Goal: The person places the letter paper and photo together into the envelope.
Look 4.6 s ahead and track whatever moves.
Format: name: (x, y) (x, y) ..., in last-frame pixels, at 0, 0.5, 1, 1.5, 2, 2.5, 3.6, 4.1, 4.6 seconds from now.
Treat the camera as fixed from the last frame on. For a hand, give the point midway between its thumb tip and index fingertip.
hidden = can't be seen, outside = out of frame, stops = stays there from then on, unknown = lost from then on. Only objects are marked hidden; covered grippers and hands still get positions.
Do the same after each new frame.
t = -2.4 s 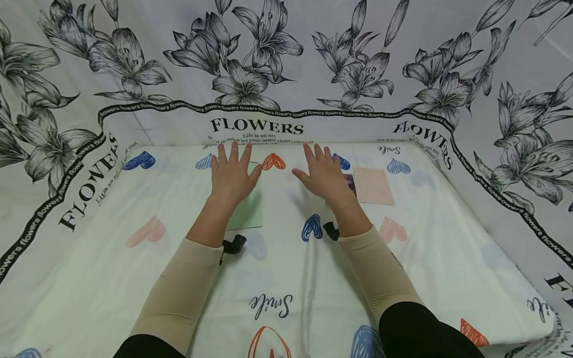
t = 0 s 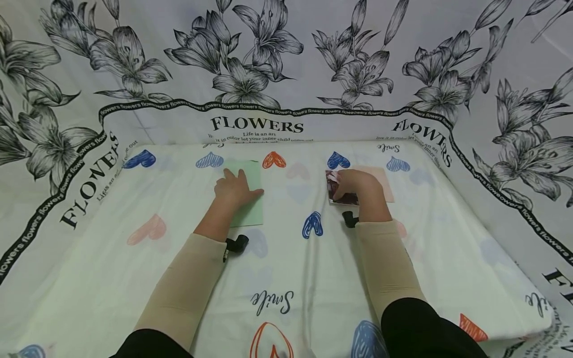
light green envelope: (243, 193) (243, 193) (243, 192) (238, 190) (232, 189) (225, 185) (247, 180) (255, 178) (259, 176)
photo with white back: (342, 187) (340, 187) (340, 184) (341, 172) (350, 159) (341, 158) (326, 156) stops
left hand: (243, 180) (247, 184) (245, 180) (236, 176) (231, 171) (231, 171) (253, 175) (258, 175) (262, 174)
right hand: (330, 188) (330, 193) (331, 191) (334, 181) (347, 155) (353, 147) (341, 148) stops

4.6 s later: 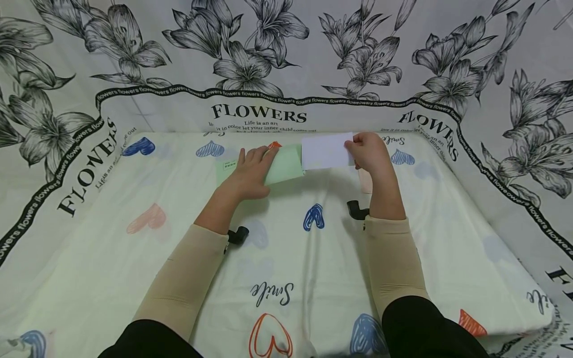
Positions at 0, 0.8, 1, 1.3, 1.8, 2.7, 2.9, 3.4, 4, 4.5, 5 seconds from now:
photo with white back: (328, 151) (326, 159) (325, 160) (321, 161) (317, 162) (313, 166) (312, 166) (313, 167) (312, 168) hidden hidden
left hand: (264, 166) (267, 167) (267, 168) (268, 168) (270, 169) (272, 169) stops
right hand: (342, 144) (338, 150) (335, 152) (333, 152) (329, 154) (320, 159) (317, 160) (309, 162) (304, 160) (304, 160) (303, 156)

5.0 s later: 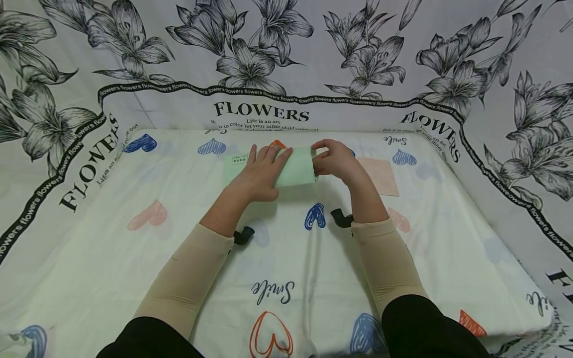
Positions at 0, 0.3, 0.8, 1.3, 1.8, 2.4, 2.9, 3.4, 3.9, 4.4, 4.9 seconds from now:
right hand: (306, 155) (307, 148) (301, 149) (314, 146) (334, 147) (350, 151) (365, 156) (372, 161) (376, 165) (377, 168) (376, 172)

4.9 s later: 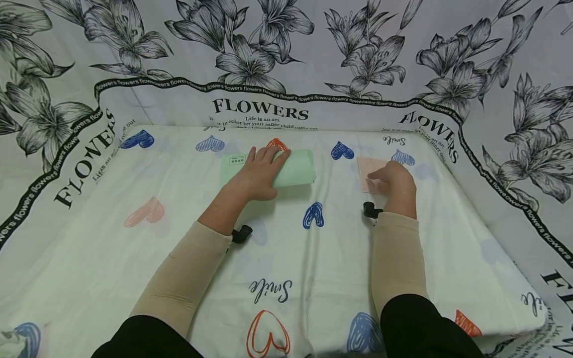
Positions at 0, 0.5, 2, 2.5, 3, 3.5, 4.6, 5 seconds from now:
pink letter paper: (378, 176) (378, 176) (377, 176) (376, 173) (377, 170) (375, 165) (368, 157) (367, 155)
right hand: (375, 171) (374, 179) (379, 177) (380, 178) (383, 171) (384, 159) (375, 155) (375, 150)

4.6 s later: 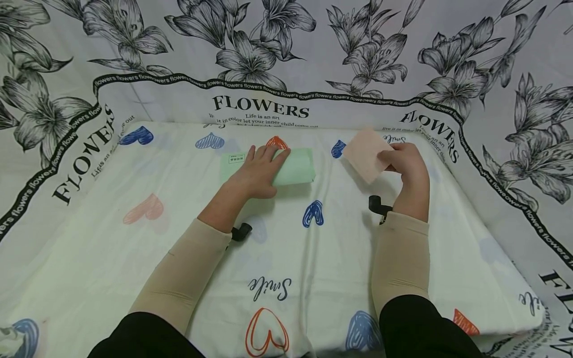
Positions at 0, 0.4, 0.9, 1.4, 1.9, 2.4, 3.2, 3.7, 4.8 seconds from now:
pink letter paper: (369, 156) (368, 154) (362, 151) (359, 152) (354, 151) (347, 154) (345, 159) (343, 164) (343, 167)
right hand: (375, 154) (376, 149) (373, 142) (367, 144) (361, 144) (355, 146) (350, 150) (347, 154) (348, 158)

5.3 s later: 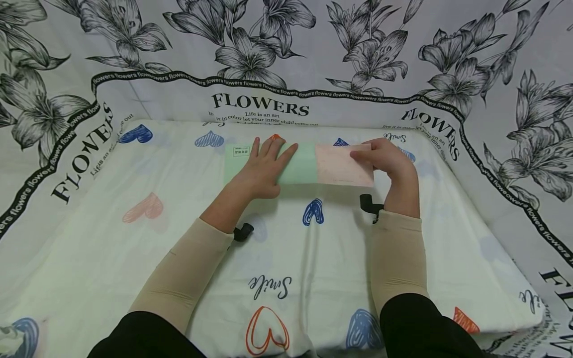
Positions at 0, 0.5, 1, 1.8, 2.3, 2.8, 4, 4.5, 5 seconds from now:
pink letter paper: (344, 165) (341, 160) (335, 158) (325, 159) (323, 158) (318, 157) (316, 157) (314, 156) hidden
right hand: (347, 156) (346, 147) (340, 146) (334, 149) (334, 149) (327, 148) (317, 145) (313, 142) (307, 141)

